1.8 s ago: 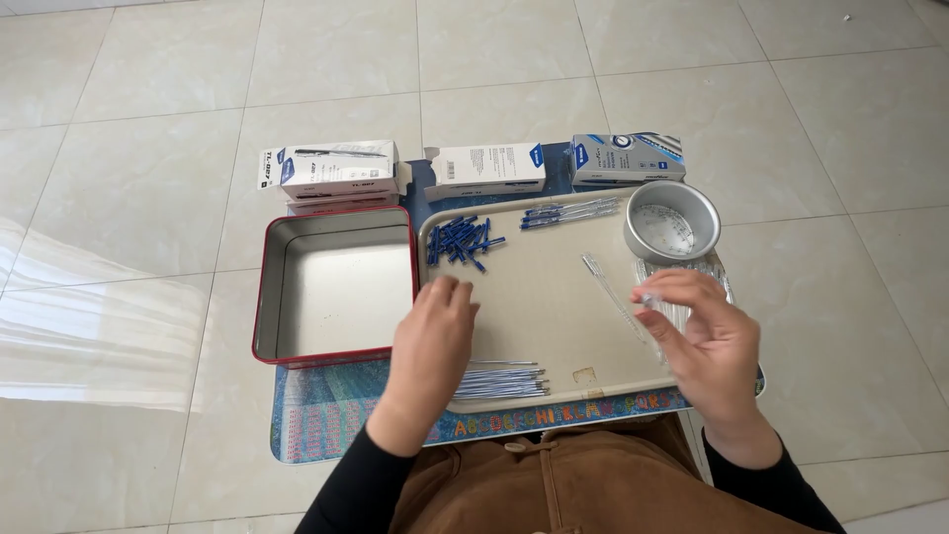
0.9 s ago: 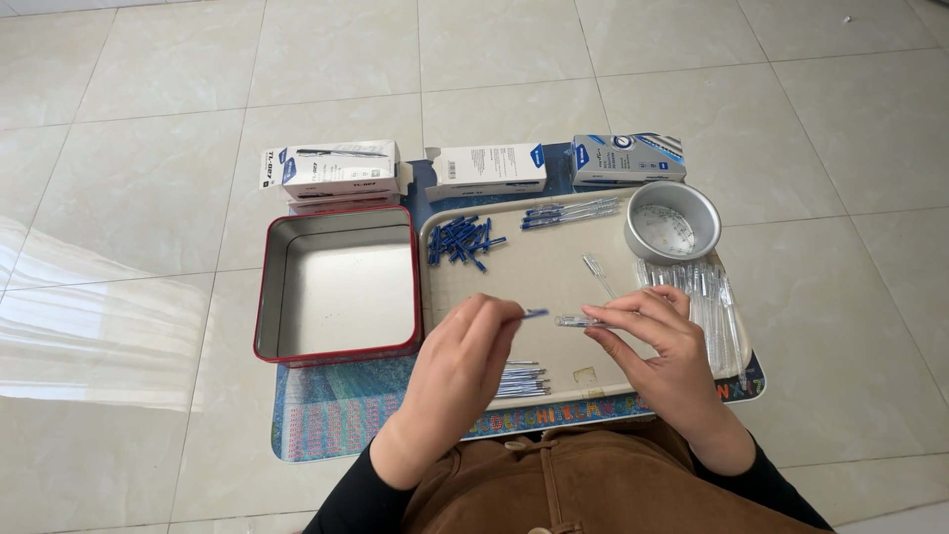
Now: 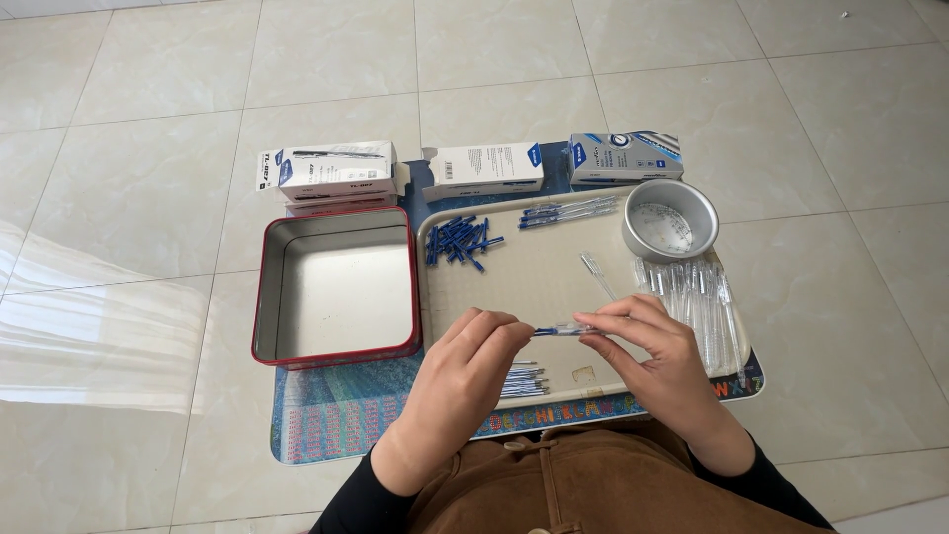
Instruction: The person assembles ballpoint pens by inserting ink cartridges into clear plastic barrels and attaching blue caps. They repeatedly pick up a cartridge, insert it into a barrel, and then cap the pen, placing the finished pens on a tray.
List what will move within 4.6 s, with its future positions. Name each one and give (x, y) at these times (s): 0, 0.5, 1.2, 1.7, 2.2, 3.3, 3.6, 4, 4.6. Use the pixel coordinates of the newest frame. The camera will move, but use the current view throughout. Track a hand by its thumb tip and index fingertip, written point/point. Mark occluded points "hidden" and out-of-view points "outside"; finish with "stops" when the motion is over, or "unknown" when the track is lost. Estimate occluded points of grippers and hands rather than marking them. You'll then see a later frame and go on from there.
clear pen barrel: (596, 329) (585, 332) (579, 343) (575, 339) (586, 337) (576, 337) (580, 343) (574, 220) (571, 237)
left hand: (514, 336)/(525, 331) (527, 351)/(517, 317) (530, 344)/(528, 338) (509, 342)/(515, 317) (533, 364)/(530, 318) (491, 336)/(514, 312) (544, 343)/(543, 329) (548, 236)/(544, 229) (530, 253)/(524, 247)
right hand: (583, 343)/(574, 316) (578, 342)/(570, 316) (562, 357)/(561, 321) (566, 354)/(568, 333) (569, 350)/(577, 311) (566, 349)/(568, 341) (570, 353)/(570, 312) (657, 293)/(672, 260) (646, 302)/(648, 282)

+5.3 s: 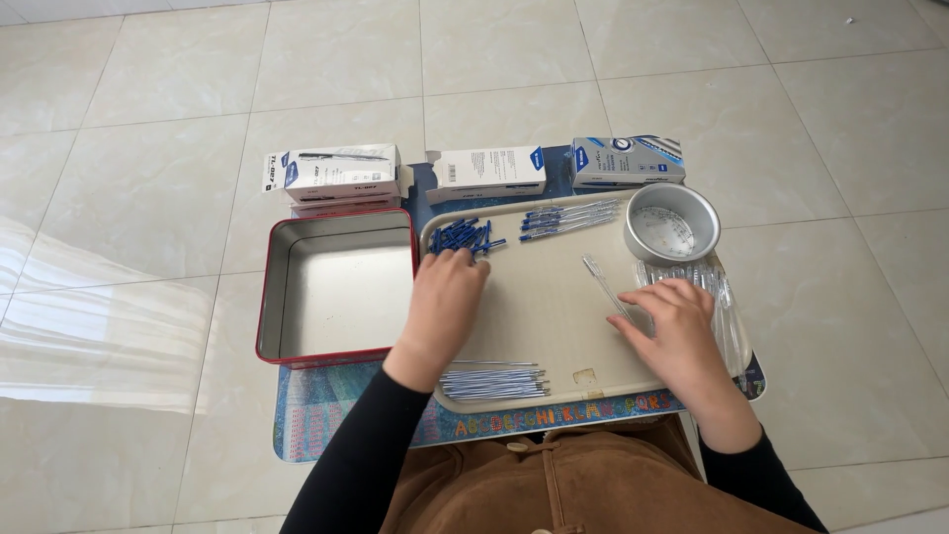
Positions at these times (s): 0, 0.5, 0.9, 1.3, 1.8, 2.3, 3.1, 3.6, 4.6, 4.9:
clear pen barrel: (609, 292) (609, 292) (609, 292) (609, 292) (609, 292) (609, 292) (609, 292) (609, 292) (578, 310) (577, 312)
thin ink cartridge: hidden hidden hidden hidden (503, 363) (575, 364) (578, 365) (574, 369) (496, 320) (495, 320)
left hand: (461, 289)/(480, 277) (497, 281)/(502, 279) (462, 297)/(477, 281) (472, 323)/(483, 306) (484, 366)/(483, 361) (546, 381)/(573, 361) (554, 387)/(577, 368) (554, 384)/(574, 372) (477, 334)/(487, 322) (478, 335)/(487, 322)
right hand: (617, 317)/(620, 300) (580, 328)/(579, 312) (679, 233)/(680, 224) (657, 233)/(642, 223) (655, 228)/(649, 219) (632, 325)/(626, 323) (631, 327)/(623, 323) (603, 361)/(599, 357) (595, 311)/(594, 311) (597, 314)/(594, 315)

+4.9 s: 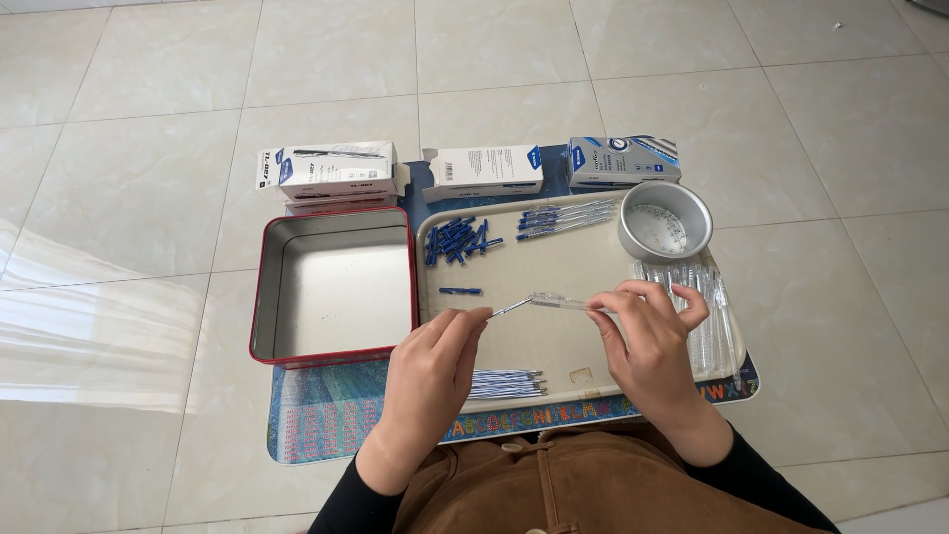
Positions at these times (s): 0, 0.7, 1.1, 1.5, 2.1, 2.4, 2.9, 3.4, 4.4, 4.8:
clear pen barrel: (575, 304) (559, 316) (573, 320) (602, 292) (576, 316) (572, 332) (570, 327) (566, 328) (568, 330) (568, 337)
blue pen cap: (460, 291) (460, 291) (460, 291) (473, 294) (491, 298) (502, 312) (501, 308) (536, 316) (536, 318) (539, 329)
thin ink cartridge: (494, 313) (530, 317) hidden hidden hidden hidden hidden hidden hidden hidden
left hand: (476, 327)/(486, 315) (475, 320)/(500, 311) (501, 323)/(568, 304) (467, 308)/(480, 286) (482, 297)/(479, 267) (487, 314)/(478, 299) (487, 312)/(478, 297) (521, 321)/(523, 302) (522, 322)/(515, 318) (518, 323)/(514, 330)
right hand: (595, 307)/(592, 308) (582, 313)/(580, 314) (570, 336)/(574, 322) (608, 310)/(608, 297) (583, 330)/(575, 313) (571, 344)/(566, 324) (572, 343)/(568, 320) (568, 344)/(562, 318) (573, 340)/(565, 319) (568, 347)/(560, 319)

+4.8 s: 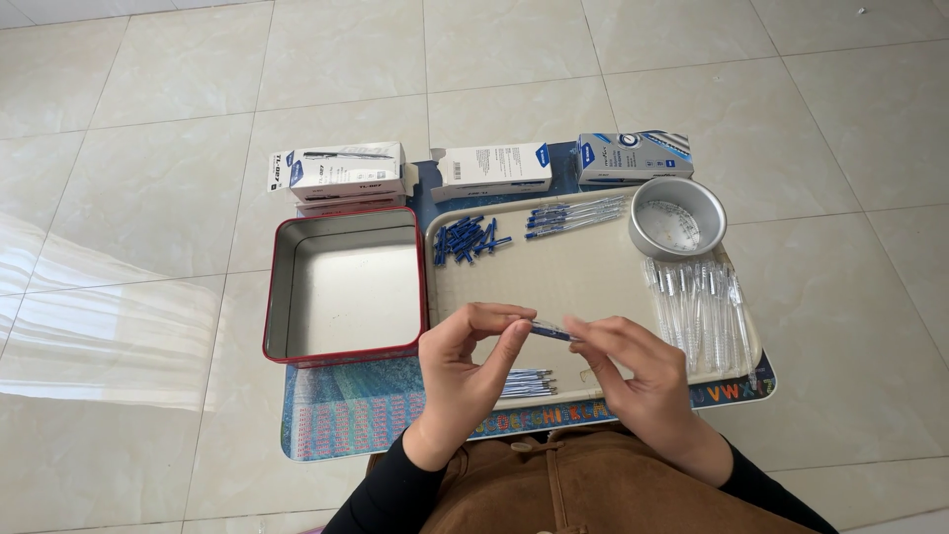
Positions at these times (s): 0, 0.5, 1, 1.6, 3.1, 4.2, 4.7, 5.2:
clear pen barrel: (575, 338) (572, 332) (568, 326) (572, 234) (568, 243) stops
blue pen cap: (546, 331) (538, 319) (535, 315) (533, 240) (526, 252) stops
left hand: (524, 325)/(520, 332) (508, 318)/(525, 317) (490, 317)/(507, 287) (463, 297)/(467, 280) (484, 381)/(480, 380) (494, 367)/(485, 373) stops
right hand: (576, 349)/(567, 320) (576, 347)/(574, 310) (580, 339)/(561, 315) (593, 231)/(584, 227) (652, 246)/(648, 239) (651, 232)/(637, 235) (637, 230)/(641, 232) (636, 226)/(649, 240)

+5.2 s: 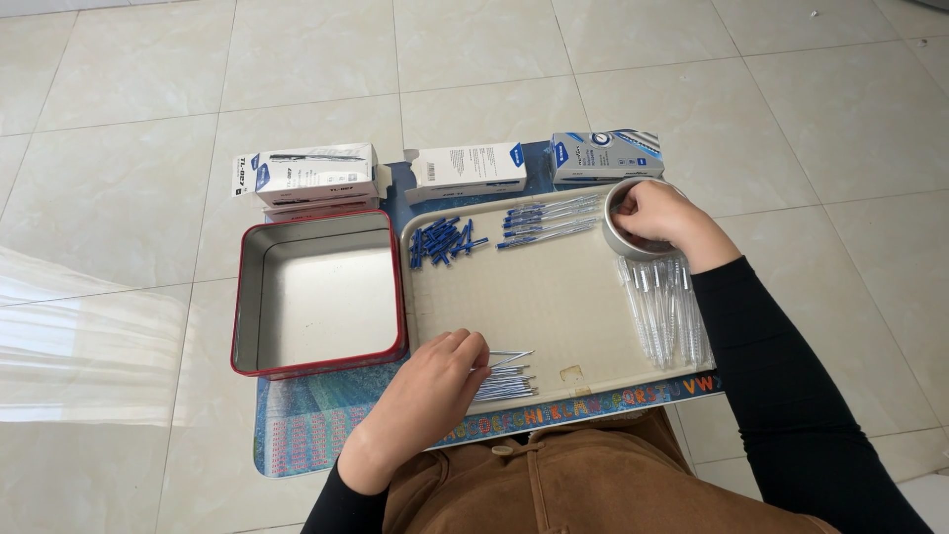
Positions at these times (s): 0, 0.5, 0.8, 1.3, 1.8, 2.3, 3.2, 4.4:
thin ink cartridge: (497, 362) (496, 362) (498, 337) (555, 351) (556, 345) (550, 344) (499, 323) hidden
clear pen barrel: hidden hidden hidden hidden hidden hidden (592, 304) (559, 326)
left hand: (484, 366)/(475, 373) (483, 365)/(474, 374) (487, 351)/(490, 341) (547, 372)/(543, 375) (548, 372)/(542, 375) (546, 369)/(540, 369) (485, 330)/(488, 328) (530, 337)/(551, 301)
right hand: (615, 218)/(628, 232) (623, 222)/(628, 226) (649, 207)/(639, 186) (588, 298)/(578, 299) (578, 308)/(568, 309) (563, 325)/(556, 327) (602, 320)/(596, 315) (571, 333)/(563, 336)

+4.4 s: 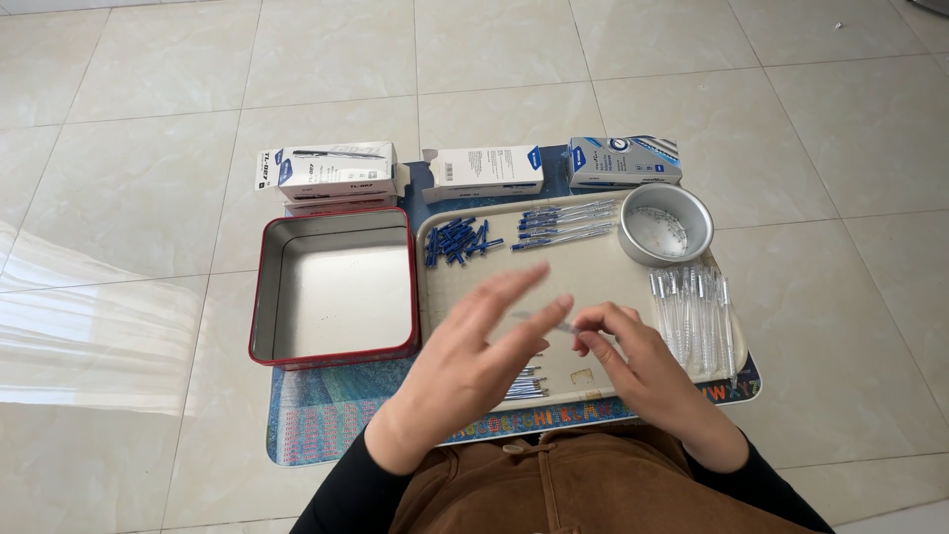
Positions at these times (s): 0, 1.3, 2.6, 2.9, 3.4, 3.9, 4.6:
clear pen barrel: (569, 328) (579, 311) (572, 322) (576, 320) (585, 325) (585, 317) (577, 326)
blue pen cap: hidden (523, 295) (532, 302) (552, 301) (566, 316) (567, 301) (561, 309)
left hand: (541, 336)/(563, 301) (495, 301)/(506, 292) (527, 309)/(526, 300) (537, 315)/(540, 289) (555, 330)/(559, 303) (546, 328)/(553, 310) (551, 329)/(555, 293)
right hand: (581, 336)/(573, 338) (594, 326)/(572, 299) (583, 332)/(558, 315) (588, 329)/(563, 309) (585, 321)/(559, 329) (593, 314)/(561, 313) (584, 324)/(552, 333)

